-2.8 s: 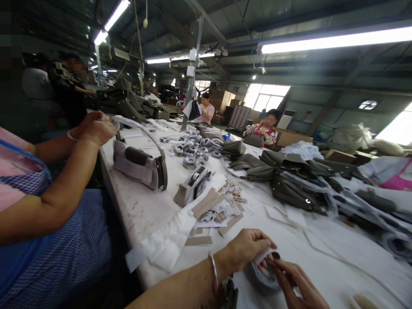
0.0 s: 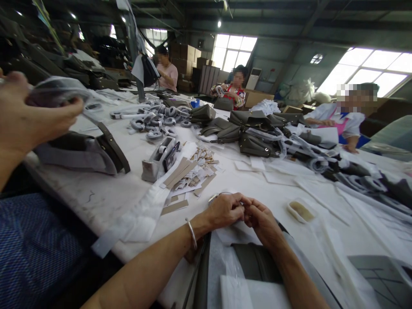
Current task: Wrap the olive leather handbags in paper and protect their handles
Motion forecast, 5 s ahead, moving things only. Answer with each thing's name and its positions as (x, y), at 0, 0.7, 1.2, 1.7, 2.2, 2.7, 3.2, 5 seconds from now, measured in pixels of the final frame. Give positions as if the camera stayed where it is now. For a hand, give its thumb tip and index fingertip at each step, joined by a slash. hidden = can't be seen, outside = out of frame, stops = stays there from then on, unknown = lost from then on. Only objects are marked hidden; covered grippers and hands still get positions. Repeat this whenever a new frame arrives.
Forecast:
left hand: (242, 210)/(250, 205) (227, 184)/(225, 187) (234, 192)/(231, 197) (241, 196)/(240, 198) (243, 196)/(242, 198) (243, 199)/(242, 203) (243, 205)/(243, 200) (240, 195)/(241, 193)
right hand: (245, 204)/(241, 202) (243, 201)/(239, 200) (245, 201)/(240, 197) (252, 199)/(253, 192) (247, 201)/(248, 199) (249, 201)/(248, 205) (247, 200)/(248, 205) (256, 231)/(258, 241)

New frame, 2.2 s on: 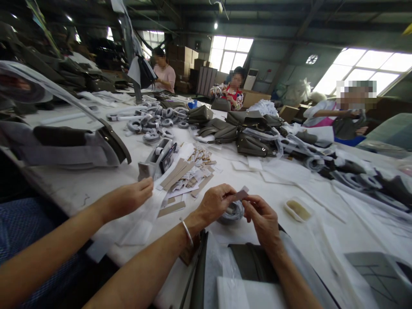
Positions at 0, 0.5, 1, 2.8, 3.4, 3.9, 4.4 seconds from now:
olive handbag wrapped in white paper with coiled strap: (246, 275) (246, 275) (246, 276) (239, 271) (240, 273) (239, 266) (241, 267)
curved cardboard strip: hidden hidden hidden (236, 181) (244, 186) (239, 186) (238, 185)
left hand: (240, 196)/(239, 199) (240, 199)/(238, 203) (240, 205)/(240, 200) (236, 195)/(237, 193) (241, 200)/(236, 199) (238, 193)/(239, 204) (242, 199)/(242, 206)
right hand: (244, 201)/(245, 199) (246, 201)/(245, 206) (243, 201)/(244, 205) (249, 231)/(252, 242) (233, 191)/(240, 199) (271, 220)/(263, 201) (282, 262)/(279, 273)

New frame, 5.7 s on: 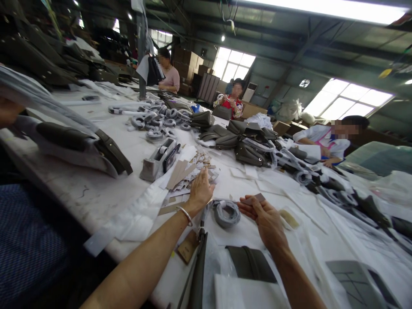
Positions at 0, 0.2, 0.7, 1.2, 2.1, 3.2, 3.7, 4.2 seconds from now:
olive handbag wrapped in white paper with coiled strap: (241, 273) (242, 273) (242, 275) (243, 275) (232, 259) hidden hidden (225, 307)
left hand: (212, 185)/(208, 169) (221, 190)/(223, 182) (222, 207)/(222, 203) (223, 203)/(227, 198) (228, 203)/(229, 200) unknown
right hand: (252, 197)/(247, 198) (244, 200)/(241, 206) (234, 205)/(235, 208) (230, 209)/(229, 212) (231, 213)/(228, 211) unknown

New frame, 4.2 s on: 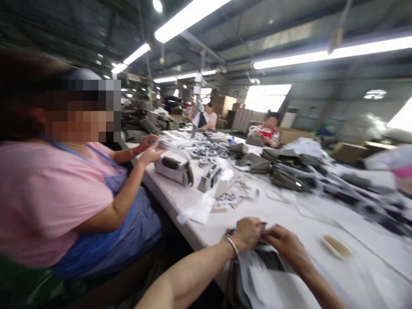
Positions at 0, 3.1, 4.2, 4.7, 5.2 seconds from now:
olive handbag wrapped in white paper with coiled strap: (261, 273) (272, 286) hidden hidden (289, 285)
left hand: (265, 228)/(267, 235) (260, 226)/(260, 227) unknown
right hand: (263, 236)/(265, 242) (271, 255)/(259, 237) outside outside outside

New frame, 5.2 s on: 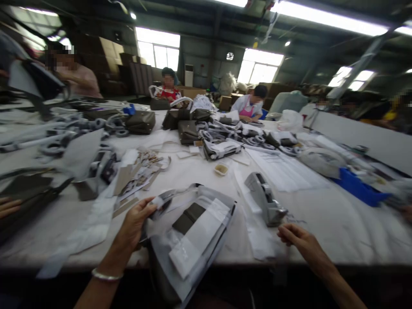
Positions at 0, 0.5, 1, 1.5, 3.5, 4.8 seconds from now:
olive handbag wrapped in white paper with coiled strap: (192, 233) (199, 237) (198, 238) (197, 241) (229, 147) (219, 143)
left hand: (162, 206)/(159, 198) (163, 215)/(161, 206) (162, 215)/(162, 207) (154, 205)/(157, 208) (211, 127)/(213, 115) (175, 177)/(180, 176)
right hand: (276, 226)/(277, 233) (158, 216)/(167, 224) (163, 213)/(170, 221) (166, 217)/(166, 209) unknown

